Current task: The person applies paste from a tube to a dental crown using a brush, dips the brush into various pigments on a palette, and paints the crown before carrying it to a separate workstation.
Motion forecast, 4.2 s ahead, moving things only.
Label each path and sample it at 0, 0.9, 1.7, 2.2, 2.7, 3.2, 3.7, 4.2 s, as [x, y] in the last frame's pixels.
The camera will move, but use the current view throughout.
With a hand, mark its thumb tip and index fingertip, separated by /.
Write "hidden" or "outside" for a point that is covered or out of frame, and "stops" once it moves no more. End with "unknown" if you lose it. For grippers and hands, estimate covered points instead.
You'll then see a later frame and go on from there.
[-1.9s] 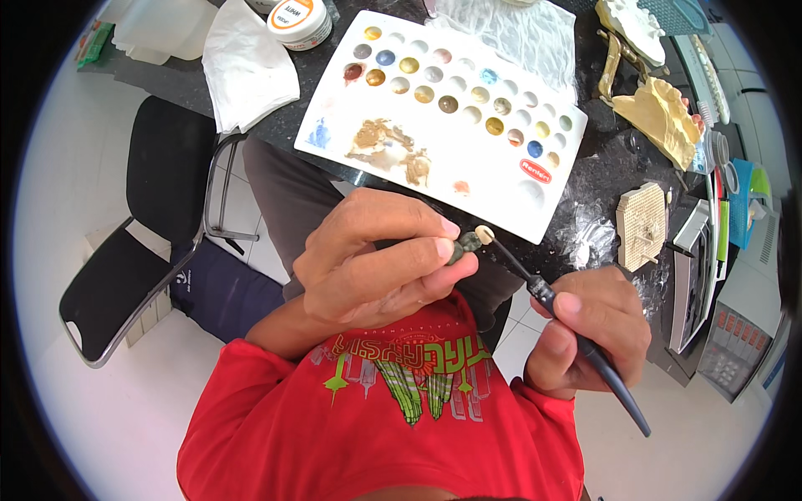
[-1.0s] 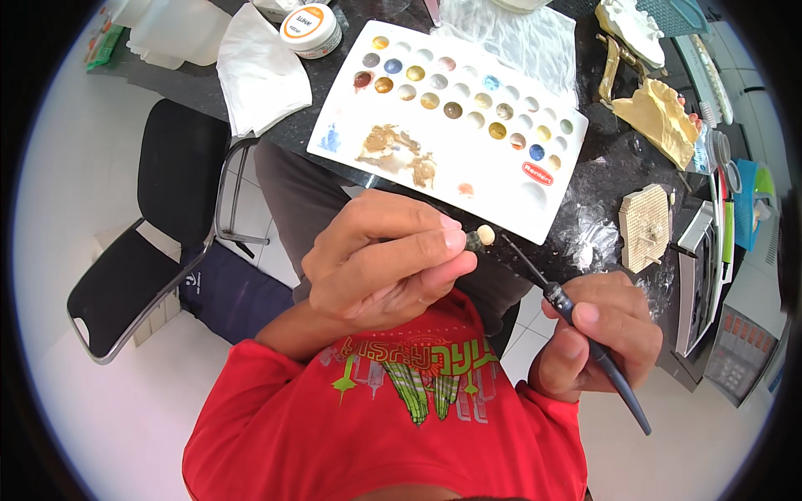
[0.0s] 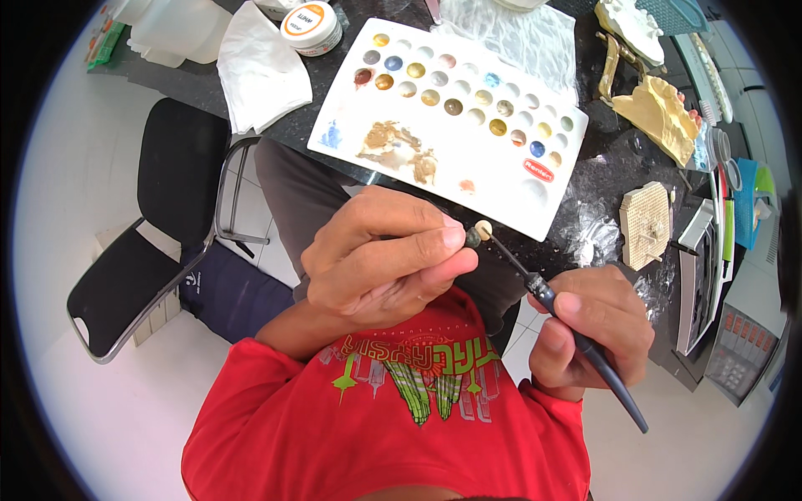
dental crown on dark green die: [477, 234] [448, 248] [452, 242] [449, 243] [449, 241] [452, 240] [456, 244] [467, 246]
black fine-tipped brush: [566, 323] [609, 297] [558, 336] [559, 330] [567, 333] [556, 329] [569, 324] [577, 333]
left hand: [473, 254]/[461, 232] [424, 251]/[424, 230] [422, 244]/[426, 233] [421, 244]/[424, 232] [419, 246]/[424, 230] [422, 244]/[425, 230] [435, 252]/[427, 233] [448, 259]/[431, 242]
right hand: [530, 311]/[565, 298] [575, 256]/[590, 245] [514, 319]/[543, 303] [517, 317]/[550, 302] [523, 320]/[554, 302] [516, 313]/[547, 301] [541, 311]/[565, 295] [550, 318]/[572, 297]

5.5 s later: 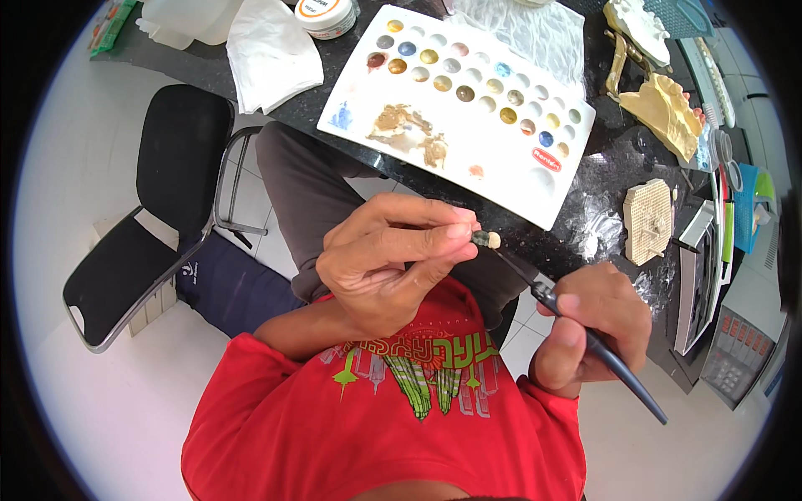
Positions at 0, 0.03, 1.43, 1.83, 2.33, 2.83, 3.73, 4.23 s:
dental crown on dark green die: [485, 239] [486, 239] [477, 213] [474, 211] [475, 212] [475, 210] [466, 217] [433, 221]
black fine-tipped brush: [583, 331] [586, 332] [575, 322] [564, 318] [564, 316] [562, 321] [578, 320] [639, 342]
left hand: [468, 247]/[467, 232] [469, 247]/[467, 232] [472, 236]/[451, 219] [466, 232]/[440, 208] [465, 232]/[442, 210] [462, 234]/[436, 210] [441, 223]/[430, 204] [418, 234]/[390, 202]
right hand: [557, 309]/[573, 293] [560, 313]/[575, 296] [526, 310]/[572, 301] [518, 302]/[565, 296] [522, 298]/[562, 290] [519, 300]/[559, 293] [545, 308]/[580, 294] [575, 325]/[624, 323]

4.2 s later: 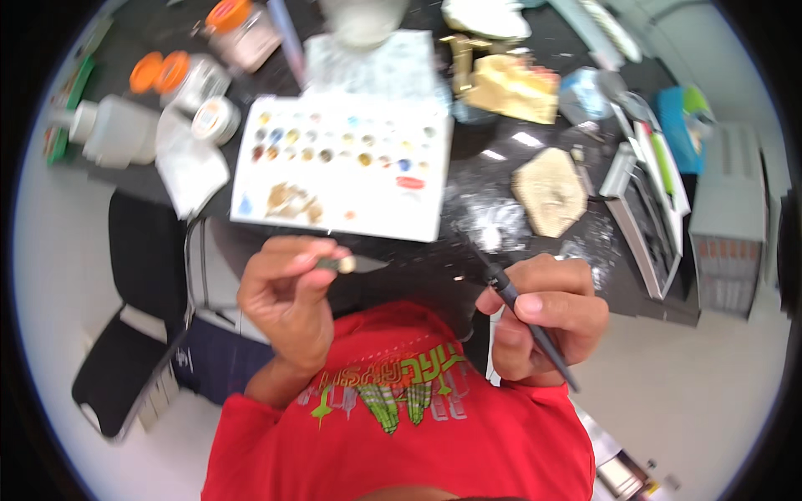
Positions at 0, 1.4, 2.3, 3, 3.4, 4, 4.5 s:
dental crown on dark green die: [338, 264] [319, 298] [385, 328] [413, 323] [352, 311] [311, 332] [333, 358]
black fine-tipped brush: [524, 313] [607, 218] [599, 213] stops
left hand: [327, 278]/[304, 259] [309, 308]/[311, 288] [400, 348]/[354, 301] [399, 339]/[358, 300] [337, 323]/[307, 293] [313, 343]/[276, 308] [349, 376]/[299, 323]
right hand: [482, 314]/[520, 299] [609, 248]/[617, 232] unknown

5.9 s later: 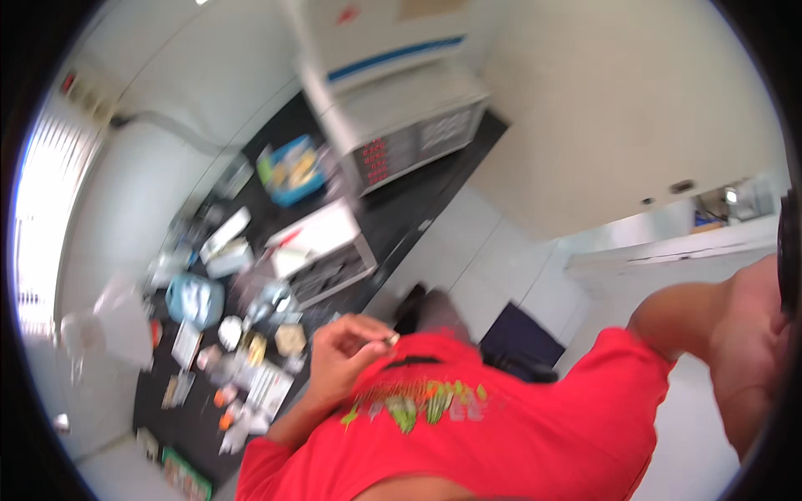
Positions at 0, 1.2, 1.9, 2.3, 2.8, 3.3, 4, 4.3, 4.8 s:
dental crown on dark green die: [391, 339] [664, 242] [662, 199] [660, 182] [643, 148] [641, 108] [610, 58] [591, 33] [567, 23]
cream door: [627, 119] [656, 111] [652, 80] [658, 175] stops
black office chair with gray armrests: hidden hidden [707, 144] [707, 144] [656, 113] [657, 113] [645, 86] [632, 69] [632, 69]
left hand: [379, 350]/[374, 344] [663, 238]/[660, 240] [679, 216]/[675, 217] [661, 181]/[657, 183] [643, 147]/[639, 149] [642, 111]/[638, 112] [611, 59]/[609, 61] [592, 34]/[589, 35] [568, 24]/[565, 26]
right hand: [733, 362]/[778, 262] [717, 185]/[716, 180] [691, 159]/[697, 150] [665, 116]/[663, 115] [632, 138]/[631, 126] [658, 143]/[652, 135] [676, 144]/[671, 134] [652, 124]/[652, 118] [587, 65]/[583, 65]

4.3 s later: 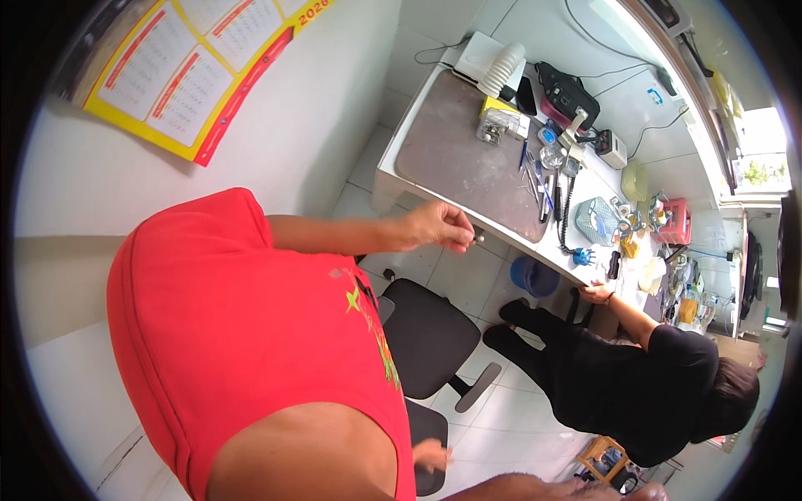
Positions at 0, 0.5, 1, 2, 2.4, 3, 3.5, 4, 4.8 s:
dental crown on dark green die: [477, 239] [482, 186] [543, 175] [559, 169] [561, 175] [549, 178] [508, 160] [494, 142] [496, 144]
pale yellow plastic basket: hidden hidden [656, 211] [646, 210] [649, 211] [645, 224] [581, 192] [500, 190] [508, 182]
blue-gray articulator with dental cast: hidden hidden [666, 212] [658, 211] [661, 214] [657, 237] [603, 209] [513, 189] [528, 171]
left hand: [471, 237]/[470, 237] [472, 184]/[470, 184] [540, 174]/[535, 174] [559, 170]/[554, 170] [562, 172]/[557, 172] [546, 176]/[541, 176] [504, 160]/[500, 162] [490, 144]/[486, 145] [491, 145]/[486, 147]
right hand: [435, 444]/[450, 445] [488, 303]/[488, 297] [627, 264]/[626, 260] [575, 284]/[568, 287] [571, 289]/[565, 294] [579, 287]/[574, 293] [596, 223]/[593, 223] [528, 201]/[531, 198] [510, 188]/[544, 159]

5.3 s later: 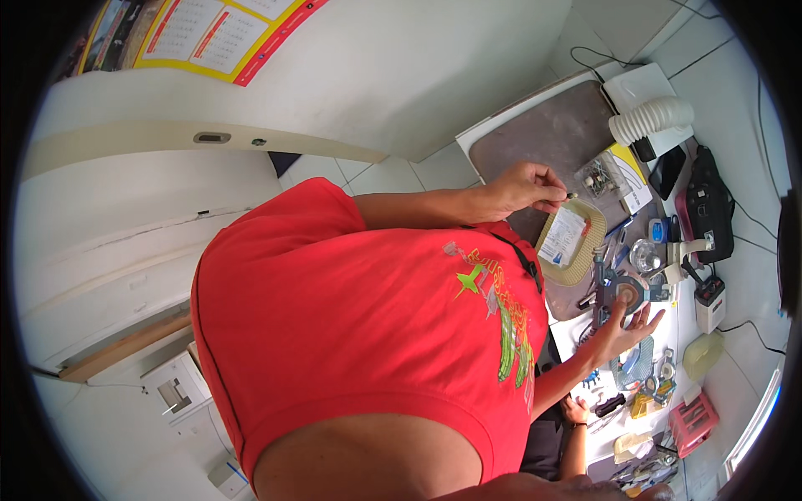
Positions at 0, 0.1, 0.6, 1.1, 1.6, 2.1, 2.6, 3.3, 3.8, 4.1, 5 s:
dental crown on dark green die: [571, 195] [570, 192] [567, 190] [559, 188] [559, 189] [553, 185] [554, 179] [560, 185] [573, 203] [579, 190] [581, 171]
blue-gray articulator with dental cast: [623, 294] [628, 302] [631, 312] [626, 300] [609, 268] [606, 271] [608, 268] [608, 268] [608, 268] [608, 268] hidden
printed paper slip: [564, 237] [564, 237] [564, 237] [564, 237] [564, 237] [564, 237] [555, 240] [585, 245] [538, 233] [549, 219] [568, 240]
left hand: [563, 192]/[561, 191] [561, 190]/[559, 189] [558, 187]/[556, 187] [550, 186]/[549, 186] [550, 187]/[549, 187] [544, 184]/[543, 183] [546, 177]/[545, 177] [547, 183]/[548, 181] [567, 204]/[567, 199] [569, 193]/[570, 187] [568, 176]/[566, 170]
right hand: [625, 295]/[662, 308] [631, 304]/[663, 317] [634, 313]/[658, 328] [623, 294]/[660, 305] [595, 270]/[634, 260] [605, 251]/[631, 247] [571, 226]/[576, 216] [598, 273]/[605, 274] [562, 256]/[558, 241] [566, 244]/[570, 221] [602, 253]/[615, 241]

